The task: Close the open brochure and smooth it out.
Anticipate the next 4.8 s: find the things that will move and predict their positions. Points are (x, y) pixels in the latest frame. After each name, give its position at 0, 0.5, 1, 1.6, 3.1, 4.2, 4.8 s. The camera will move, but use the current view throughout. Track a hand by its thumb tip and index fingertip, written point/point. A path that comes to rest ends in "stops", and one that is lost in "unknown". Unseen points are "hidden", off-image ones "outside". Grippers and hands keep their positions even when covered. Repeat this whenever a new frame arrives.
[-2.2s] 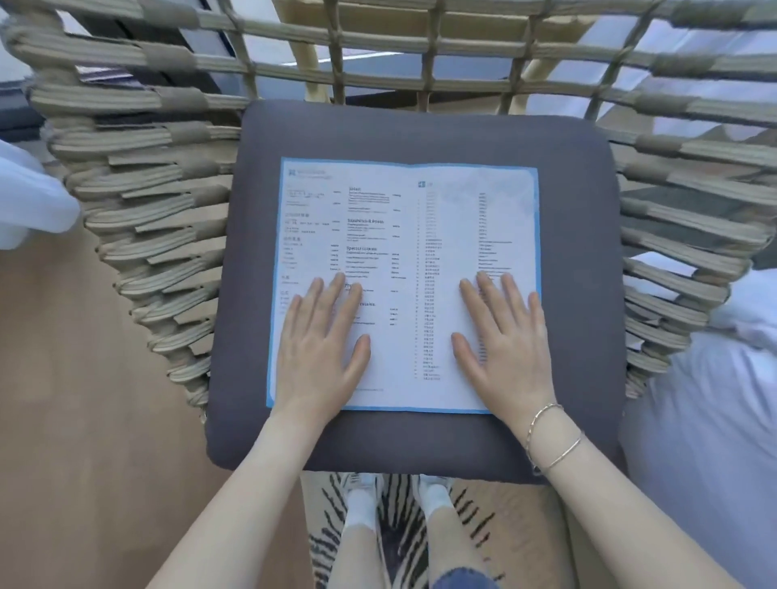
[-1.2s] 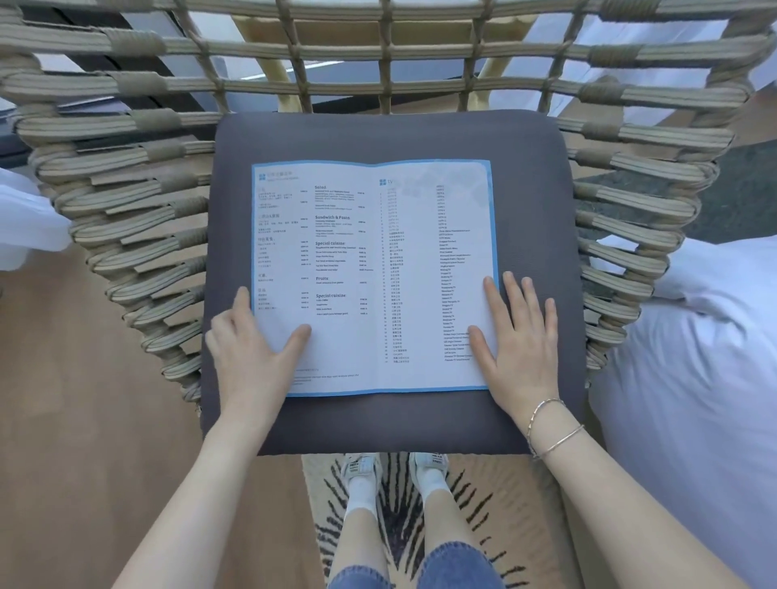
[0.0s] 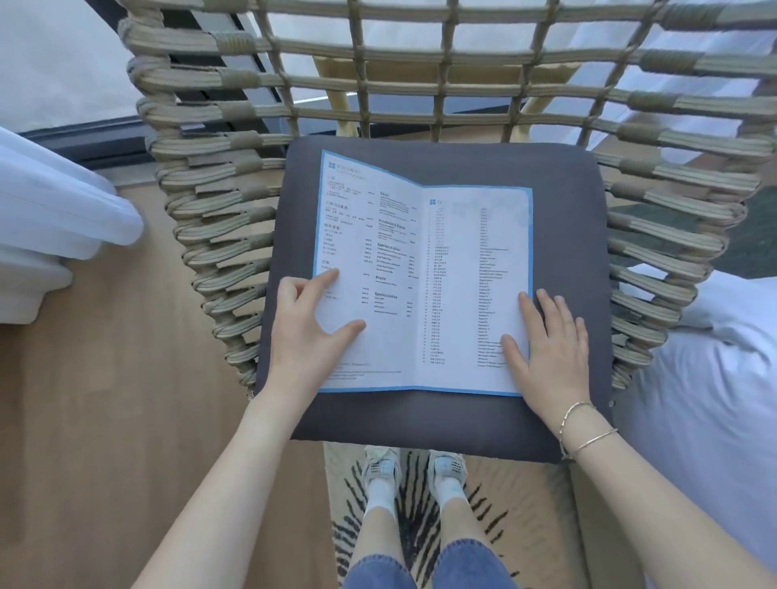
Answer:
white brochure with blue border: (422, 287) (492, 278) (477, 285) (475, 290) (474, 288) stops
left hand: (358, 322)/(332, 271) (493, 316)/(498, 276) (479, 351)/(478, 306) (461, 223)/(461, 191) (436, 323)/(426, 286) (436, 378)/(426, 336) (436, 299)/(402, 244)
right hand: (509, 335)/(526, 297) (605, 303)/(616, 254) (549, 329)/(558, 285) (473, 216)/(477, 185) (514, 317)/(526, 280) (477, 372)/(485, 330) (507, 291)/(544, 240)

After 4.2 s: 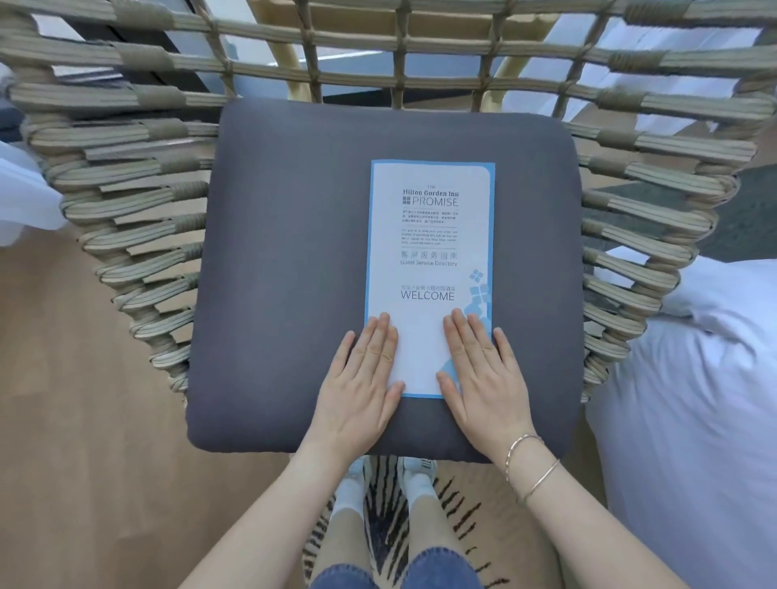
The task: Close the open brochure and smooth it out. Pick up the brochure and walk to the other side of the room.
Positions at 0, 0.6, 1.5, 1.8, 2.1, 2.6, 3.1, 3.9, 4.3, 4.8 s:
white brochure with blue border: (429, 277) (430, 276) (480, 197) hidden hidden hidden hidden hidden hidden hidden
left hand: (397, 377)/(386, 330) (394, 288)/(354, 224) (419, 207)/(384, 88) unknown
right hand: (442, 369)/(451, 321) (474, 278)/(515, 219) (560, 237)/(586, 116) unknown

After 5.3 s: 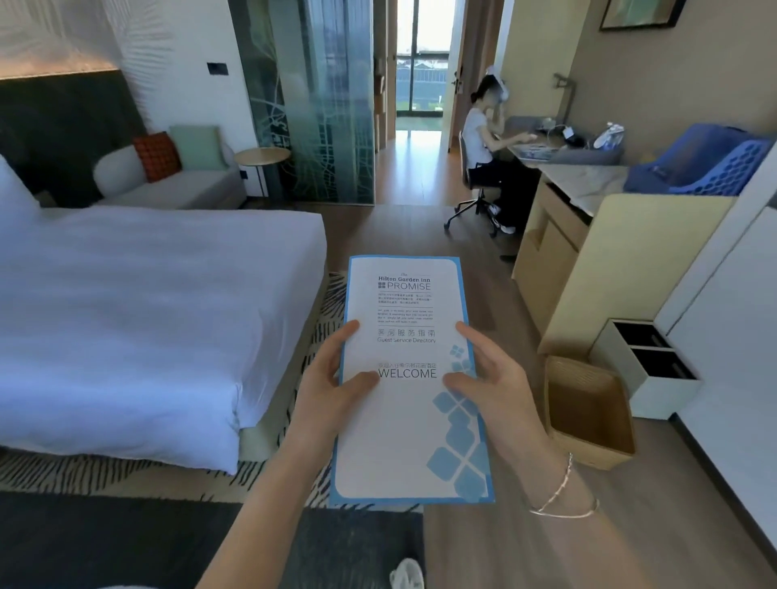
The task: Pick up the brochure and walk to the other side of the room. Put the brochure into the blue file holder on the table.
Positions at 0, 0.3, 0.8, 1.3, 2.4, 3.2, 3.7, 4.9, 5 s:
white brochure with blue border: (408, 368) (403, 241) (385, 175) (391, 142) (481, 122) (571, 134) (609, 153) (677, 129) (679, 129)
left hand: (373, 376)/(360, 324) (379, 245)/(370, 213) (370, 176)/(365, 156) (380, 142)/(376, 127) (475, 123)/(483, 111) (566, 135)/(578, 122) (602, 153)/(615, 143) (665, 128)/(678, 115) (665, 129)/(679, 116)
right hand: (446, 379)/(456, 329) (429, 249)/(437, 220) (401, 180)/(407, 162) (403, 146)/(408, 133) (483, 126)/(496, 116) (572, 139)/(589, 131) (611, 156)/(627, 151) (680, 140)/(699, 125) (683, 141)/(702, 125)

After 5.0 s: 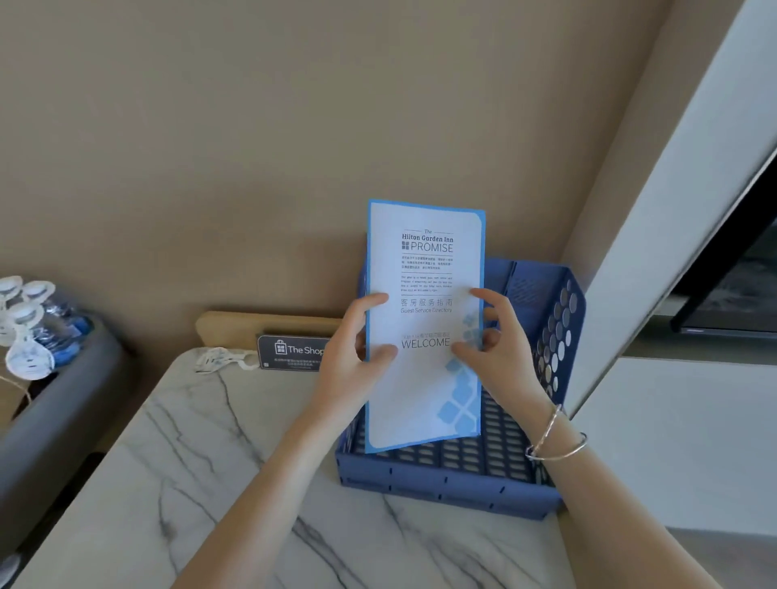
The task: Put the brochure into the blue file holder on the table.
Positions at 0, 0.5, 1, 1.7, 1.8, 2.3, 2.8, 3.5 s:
white brochure with blue border: (425, 332) (389, 339) (372, 349) (368, 353) (370, 353) (375, 352) (374, 338) (367, 322)
left hand: (389, 351)/(386, 298) (371, 382)/(370, 338) (372, 411)/(370, 372) (371, 414)/(367, 378) (372, 412)/(368, 377) (369, 404)/(353, 358) (358, 366)/(356, 374) (362, 348)/(359, 358)
right hand: (457, 348)/(471, 295) (412, 345)/(416, 301) (392, 356)/(389, 315) (382, 369)/(381, 322) (385, 368)/(383, 319) (390, 387)/(402, 330) (361, 406)/(383, 341) (359, 392)/(374, 336)

